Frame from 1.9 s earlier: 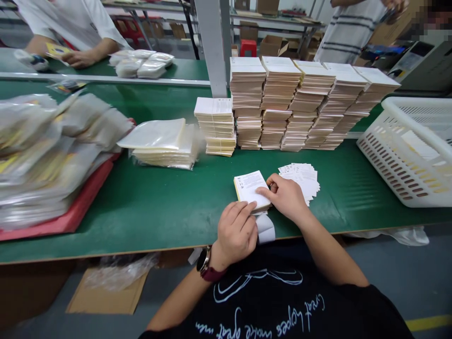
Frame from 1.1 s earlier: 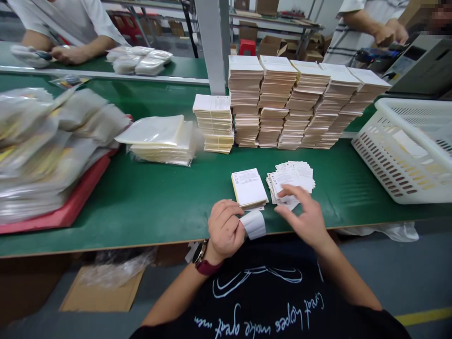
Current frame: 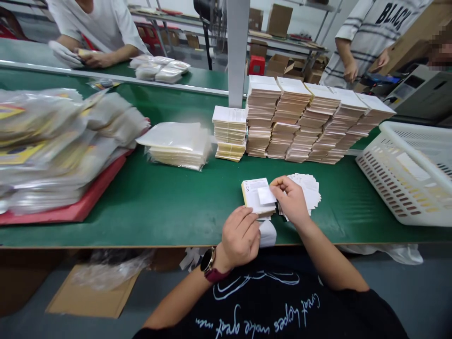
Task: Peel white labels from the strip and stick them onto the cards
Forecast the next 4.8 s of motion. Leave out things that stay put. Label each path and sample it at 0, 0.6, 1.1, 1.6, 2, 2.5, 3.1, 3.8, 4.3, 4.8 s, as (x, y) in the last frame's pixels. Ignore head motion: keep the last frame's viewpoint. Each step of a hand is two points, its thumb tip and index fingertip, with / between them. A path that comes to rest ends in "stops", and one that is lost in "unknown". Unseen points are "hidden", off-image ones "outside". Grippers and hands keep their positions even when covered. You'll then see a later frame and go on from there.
white printed card: (258, 194) (258, 194) (258, 194) (261, 195) (274, 190) (298, 192) (298, 192) (298, 192) hidden hidden
white printed card: hidden hidden hidden hidden (259, 194) (259, 194) (259, 194) (259, 194) (287, 189) (299, 191)
small white label: (266, 195) (259, 199) (258, 200) hidden hidden hidden hidden hidden hidden hidden
small white label: hidden hidden hidden hidden hidden (271, 231) (272, 199) (261, 200) hidden hidden
left hand: (256, 229)/(262, 227) (256, 227)/(262, 224) (255, 225)/(262, 224) (259, 226)/(262, 225) (259, 225)/(261, 226) (260, 224)/(256, 230) (259, 230)/(265, 227) (258, 228)/(263, 227) (254, 229)/(256, 234) (248, 222)/(248, 231)
right hand: (272, 187)/(273, 189) (266, 192)/(265, 195) (258, 192)/(267, 185) (263, 194)/(275, 197) (281, 188)/(288, 199) (278, 230)/(276, 225) (281, 191)/(281, 194) (266, 190)/(271, 184) (290, 188)/(291, 190) (270, 225)/(266, 224)

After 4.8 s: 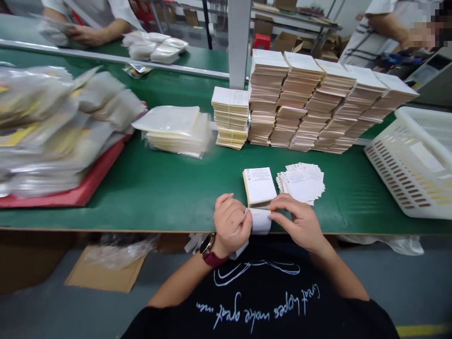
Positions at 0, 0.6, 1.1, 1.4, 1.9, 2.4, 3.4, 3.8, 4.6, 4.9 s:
white label strip: (258, 222) (267, 221) (268, 220) (268, 221) (268, 222) (265, 223) (270, 225) stops
white printed card: (260, 185) (260, 185) (260, 185) (260, 184) (267, 180) (299, 181) (299, 181) (299, 181) (299, 181) hidden
white printed card: hidden hidden hidden hidden hidden (261, 182) (261, 182) (261, 182) (268, 179) (296, 184)
small white label: (261, 217) (270, 182) (259, 188) hidden hidden hidden hidden hidden hidden hidden
small white label: hidden hidden hidden hidden hidden (266, 218) (265, 184) (264, 184) hidden hidden
left hand: (248, 210)/(247, 220) (256, 215)/(262, 212) (256, 214)/(262, 213) (257, 216)/(262, 214) (258, 215)/(263, 214) (254, 215)/(254, 223) (258, 217)/(262, 217) (258, 216)/(263, 216) (260, 216)/(263, 216) (255, 215)/(254, 222)
right hand: (270, 214)/(266, 212) (276, 178)/(277, 180) (264, 180)/(266, 182) (262, 183)/(274, 185) (271, 179)/(277, 183) (280, 213)/(280, 200) (269, 178)/(270, 180) (267, 175)/(268, 178) (274, 175)/(278, 181) (299, 186)/(303, 184)

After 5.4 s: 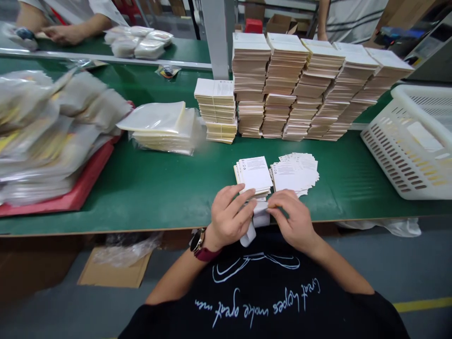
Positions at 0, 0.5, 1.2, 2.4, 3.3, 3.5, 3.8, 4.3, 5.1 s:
white printed card: (255, 174) (255, 174) (255, 174) (300, 171) (300, 171) (300, 171) (300, 171) hidden hidden
white printed card: hidden hidden hidden (254, 175) (254, 175) (254, 175) (257, 173) (290, 174) (294, 167)
small white label: (261, 208) (259, 176) (257, 180) hidden hidden hidden hidden hidden hidden
small white label: hidden hidden hidden (257, 212) (257, 177) (256, 180) hidden hidden hidden
left hand: (249, 207)/(257, 203) (248, 205)/(255, 203) (250, 205)/(255, 204) (243, 215)/(250, 214) (246, 212)/(252, 212) (247, 212)/(253, 211) (247, 212)/(252, 211) (245, 212)/(247, 216) (248, 209)/(256, 210)
right hand: (271, 209)/(269, 212) (263, 167)/(264, 169) (258, 172)/(267, 168) (278, 213)/(275, 221) (263, 170)/(263, 172) (262, 170)/(262, 166) (262, 170)/(269, 172) (297, 170)/(301, 172) (271, 211)/(262, 212)

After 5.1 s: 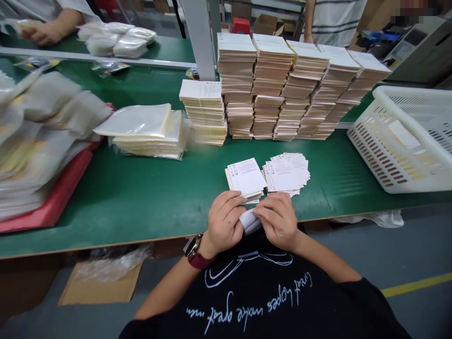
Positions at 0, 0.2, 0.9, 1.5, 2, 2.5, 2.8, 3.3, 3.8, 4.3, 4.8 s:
white label strip: (250, 222) (264, 218) (253, 216) (251, 219) (250, 220) (255, 217) stops
white printed card: (246, 176) (246, 176) (246, 176) (282, 179) (290, 171) (290, 171) (290, 171) (290, 171) (290, 171) hidden hidden
white printed card: hidden hidden hidden (243, 177) (243, 177) (243, 177) (243, 177) (243, 177) (248, 176) (284, 176) (285, 174)
small white label: (249, 218) (270, 198) (248, 184) hidden hidden hidden hidden hidden hidden hidden hidden
small white label: hidden hidden hidden hidden (252, 212) (250, 181) (247, 180) (245, 183) hidden hidden hidden
left hand: (241, 213)/(249, 213) (241, 210)/(248, 208) (241, 210)/(249, 206) (238, 211)/(239, 218) (241, 213)/(248, 207) (242, 210)/(249, 206) (242, 211)/(249, 207) (243, 210)/(249, 206) (244, 211)/(249, 207) (238, 212)/(239, 221) (239, 211)/(245, 207)
right hand: (264, 214)/(255, 216) (278, 188)/(274, 192) (252, 172)/(256, 166) (282, 176)/(286, 172) (263, 211)/(260, 216) (255, 172)/(256, 174) (250, 172)/(252, 175) (248, 174)/(251, 171) (251, 173)/(259, 175) (287, 177)/(294, 165) (259, 211)/(257, 211)

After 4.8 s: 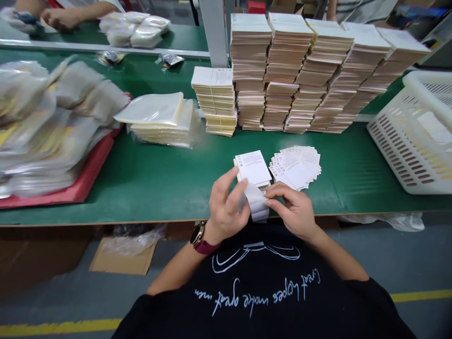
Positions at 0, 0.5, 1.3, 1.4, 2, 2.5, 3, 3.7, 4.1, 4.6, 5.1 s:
white printed card: (253, 168) (253, 168) (251, 168) (254, 167) (294, 167) (298, 164) (298, 164) (298, 164) (298, 164) hidden hidden
white printed card: hidden hidden hidden hidden (251, 168) (251, 168) (251, 168) (251, 168) (255, 168) (291, 162) (294, 164)
small white label: (257, 198) (275, 169) (255, 174) hidden hidden hidden hidden hidden hidden hidden hidden
small white label: hidden hidden hidden hidden hidden (259, 202) (270, 160) (255, 171) hidden hidden hidden
left hand: (245, 199)/(251, 195) (248, 200)/(255, 198) (247, 201)/(255, 197) (247, 201)/(255, 197) (243, 201)/(245, 208) (249, 200)/(256, 200) (246, 191)/(250, 194) (248, 196)/(252, 198) (250, 197)/(253, 199) (245, 196)/(246, 204) (245, 198)/(250, 193)
right hand: (265, 201)/(263, 200) (282, 165)/(280, 168) (255, 167)/(265, 164) (257, 165)/(266, 167) (294, 180)/(299, 166) (270, 197)/(268, 201) (276, 154)/(278, 154) (259, 166)/(259, 165) (259, 167)/(269, 167) (294, 161)/(299, 164) (265, 200)/(261, 201)

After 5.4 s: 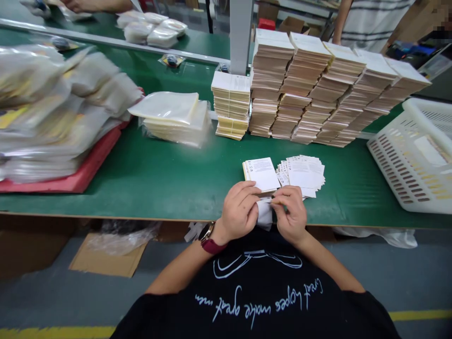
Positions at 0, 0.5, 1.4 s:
small white label: (265, 203) (266, 179) (269, 179)
right hand: (278, 205)/(274, 207) (270, 171)/(271, 174) (271, 171)/(277, 178)

